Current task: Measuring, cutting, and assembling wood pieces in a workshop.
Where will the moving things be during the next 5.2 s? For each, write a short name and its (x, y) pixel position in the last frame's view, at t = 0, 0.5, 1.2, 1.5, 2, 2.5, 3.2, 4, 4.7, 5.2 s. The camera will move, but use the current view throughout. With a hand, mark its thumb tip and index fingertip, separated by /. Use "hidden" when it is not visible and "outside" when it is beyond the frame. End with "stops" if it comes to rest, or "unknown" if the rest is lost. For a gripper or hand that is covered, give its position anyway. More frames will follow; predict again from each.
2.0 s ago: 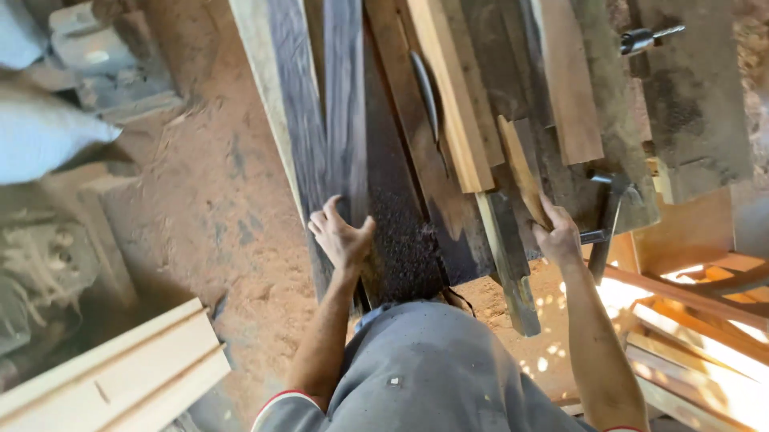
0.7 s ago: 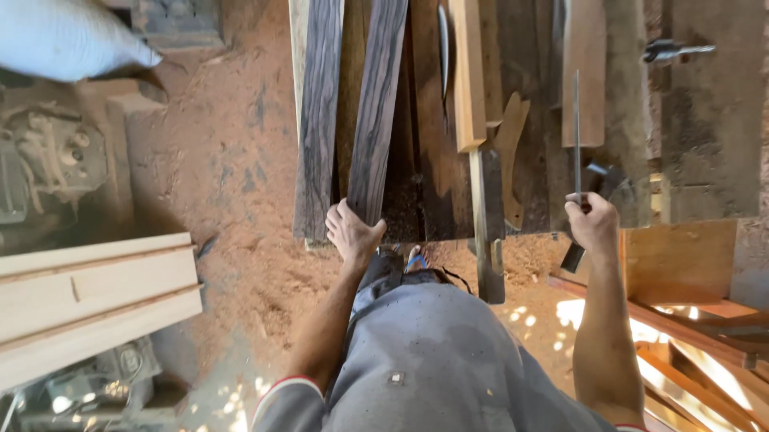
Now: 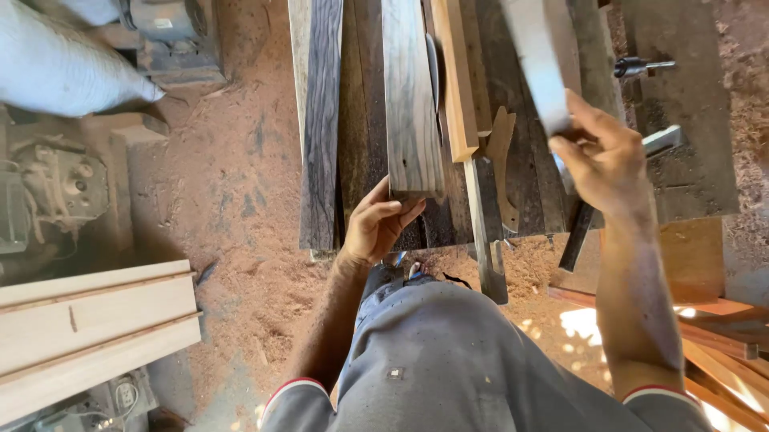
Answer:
long dark striped plank: (410, 78) (412, 53) (408, 54) (396, 62) (367, 51) (361, 44) (369, 73) (410, 37) (394, 124) (393, 138)
metal try square: (547, 84) (423, 125) (417, 123) (437, 100) (371, 115) (369, 84) (490, 39) (407, 56) (508, 98) (542, 182)
left hand: (395, 202)/(404, 166) (409, 191)/(414, 145) (394, 163)/(407, 150) (389, 171)/(408, 175) (360, 125)/(413, 114) (358, 103)/(407, 85) (365, 141)/(395, 149) (401, 151)/(412, 113) (385, 233)/(388, 221) (384, 239)/(369, 256)
right hand: (556, 138)/(563, 96) (472, 119)/(443, 115) (466, 117)/(438, 112) (473, 114)/(455, 99) (418, 106)/(391, 102) (414, 82)/(390, 76) (518, 70)/(505, 45) (444, 57)/(422, 46) (510, 117)/(511, 90) (532, 207)/(545, 185)

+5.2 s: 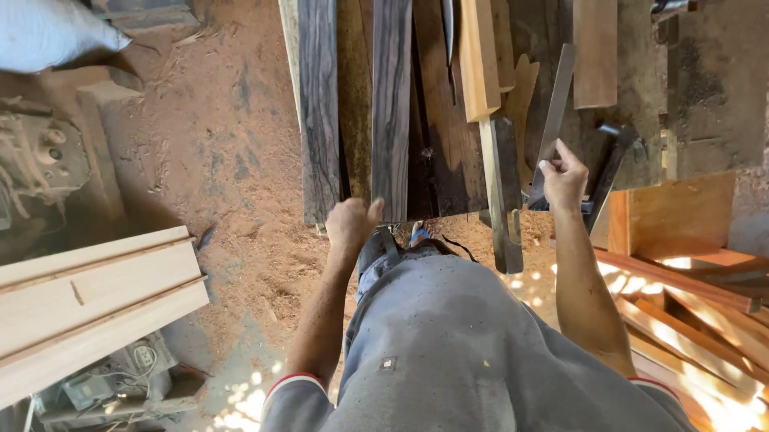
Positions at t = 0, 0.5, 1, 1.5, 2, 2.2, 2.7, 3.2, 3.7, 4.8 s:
long dark striped plank: (390, 84) (399, 48) (392, 59) (371, 54) (325, 58) (320, 111) (314, 144) (330, 86) (333, 20) (316, 85)
metal try square: (552, 132) (555, 152) (562, 145) (536, 132) (528, 128) stops
short brown wooden board: (595, 48) (595, 48) (595, 48) (595, 48) (595, 48) (595, 48) (595, 48) (595, 48) outside (661, 26)
left hand: (381, 199)/(366, 217) (422, 126)/(373, 98) (406, 124)/(371, 106) (386, 128)/(369, 128) (343, 149)/(299, 130) (332, 147)/(290, 133) (350, 268)/(321, 244) (350, 216)/(304, 194) (357, 136)/(310, 108) (515, 137)/(508, 122)
right hand: (541, 162)/(557, 138) (541, 199)/(556, 174) (548, 181)/(565, 158) (532, 164)/(545, 141) (534, 163)/(545, 144) (533, 167)/(543, 148) (524, 165)/(533, 145) (540, 150)/(550, 132) (582, 94)/(648, 64) (609, 246)/(549, 215)

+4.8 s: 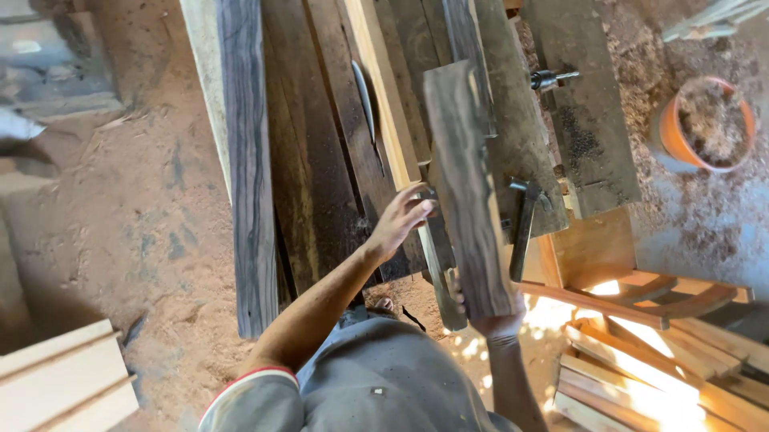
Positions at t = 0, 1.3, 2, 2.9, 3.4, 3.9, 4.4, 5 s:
short brown wooden board: (470, 190) (400, 335) (401, 253) (393, 230) (381, 246) (384, 240) (397, 234) (396, 229)
left hand: (425, 204)/(419, 188) (386, 289)/(399, 284) (388, 213)/(373, 201) (386, 197)/(369, 181) (385, 217)/(367, 199) (385, 209)/(370, 192) (387, 201)/(373, 183) (387, 195)/(370, 177)
right hand: (518, 290)/(467, 267) (458, 351)/(477, 326) (412, 311)/(419, 278) (409, 302)/(410, 278) (405, 316)/(417, 284) (407, 312)/(412, 282) (413, 302)/(411, 287) (411, 300)/(412, 283)

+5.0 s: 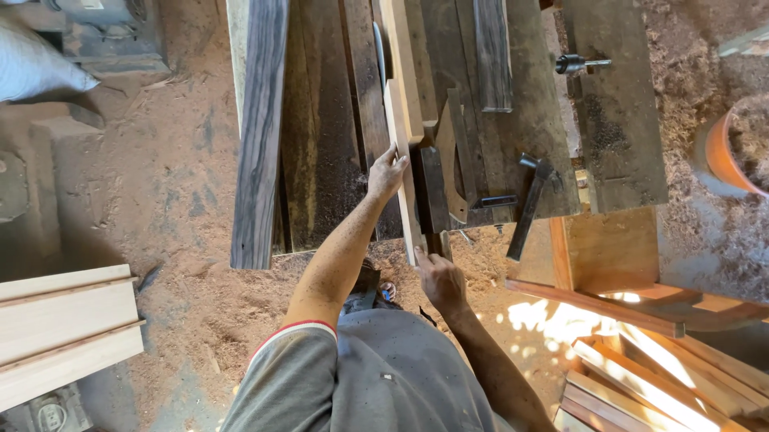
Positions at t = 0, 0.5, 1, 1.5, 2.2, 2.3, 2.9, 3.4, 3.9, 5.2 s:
short brown wooden board: (404, 172) (404, 167) (404, 163) (404, 162) (407, 155) (406, 156) (406, 149) (404, 149) (402, 142) (400, 129)
left hand: (406, 157)/(393, 139) (407, 152)/(393, 135) (407, 148)/(394, 131) (407, 145)/(395, 125) (406, 137)/(398, 117) (407, 136)/(398, 116) (407, 130)/(401, 112) (406, 130)/(399, 114) (408, 151)/(401, 137) (405, 140)/(398, 122)
right hand: (416, 267)/(420, 250) (418, 260)/(421, 243) (418, 254)/(421, 238) (421, 249)/(419, 235) (424, 238)/(418, 225) (423, 237)/(418, 224) (419, 236)/(419, 220) (418, 234)/(416, 219) (416, 223)/(415, 212) (417, 215)/(412, 198)

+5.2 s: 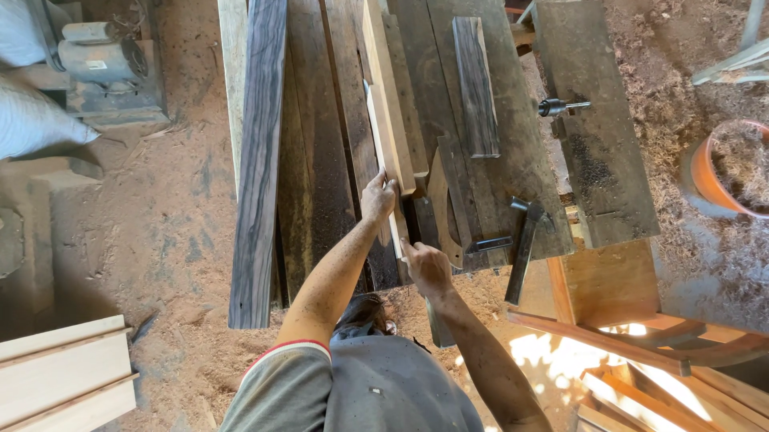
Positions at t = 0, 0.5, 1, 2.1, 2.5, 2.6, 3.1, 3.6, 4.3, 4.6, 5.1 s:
curved wooden push stick: (439, 208) (439, 208) (439, 208) (439, 208) (439, 208) (439, 208) (439, 208) (438, 206) (456, 228) (462, 244) (456, 259)
short brown wooden board: (388, 170) (386, 169) (386, 165) (383, 152) (382, 150) (381, 151) (380, 146) (375, 138) (373, 140) (373, 136) (373, 130)
left hand: (394, 181)/(385, 164) (393, 177)/(386, 161) (393, 173)/(385, 158) (391, 162)/(383, 148) (390, 159)/(382, 144) (390, 159)/(382, 144) (391, 232)/(394, 193) (375, 218)/(384, 186) (373, 219)/(383, 182) (378, 220)/(384, 181) (378, 215)/(382, 177)
right hand: (409, 252)/(403, 236) (406, 247)/(402, 235) (405, 241)/(402, 231) (403, 233)/(399, 220) (404, 229)/(399, 217) (402, 230)/(399, 217) (398, 227)/(397, 222) (433, 264)/(447, 237) (454, 277)/(460, 267) (457, 280)/(460, 279) (444, 293)/(455, 275)

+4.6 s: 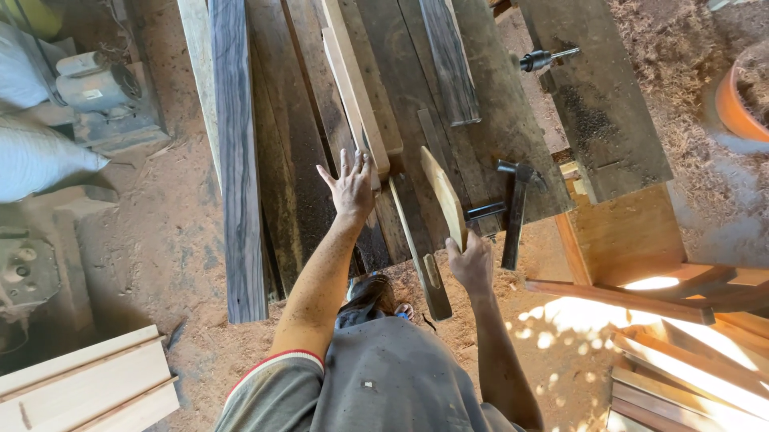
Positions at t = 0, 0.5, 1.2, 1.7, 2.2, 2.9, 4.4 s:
curved wooden push stick: (446, 200) (438, 215) (435, 215) (430, 214) (393, 215) (389, 194) (382, 173)
short brown wooden board: (350, 108) (349, 102) (348, 97) (348, 93) (347, 92) (347, 76) (350, 59)
left hand: (367, 192)/(367, 152) (367, 187)/(366, 149) (374, 185)/(366, 144) (360, 179)/(366, 142) (372, 177)/(366, 137) (374, 169)/(367, 128) (309, 135)/(300, 129)
right hand: (453, 240)/(456, 239) (438, 253)/(449, 236) (435, 257)/(441, 244) (442, 265)/(451, 243) (406, 262)/(416, 225) (399, 247)/(407, 213) (392, 229)/(401, 198)

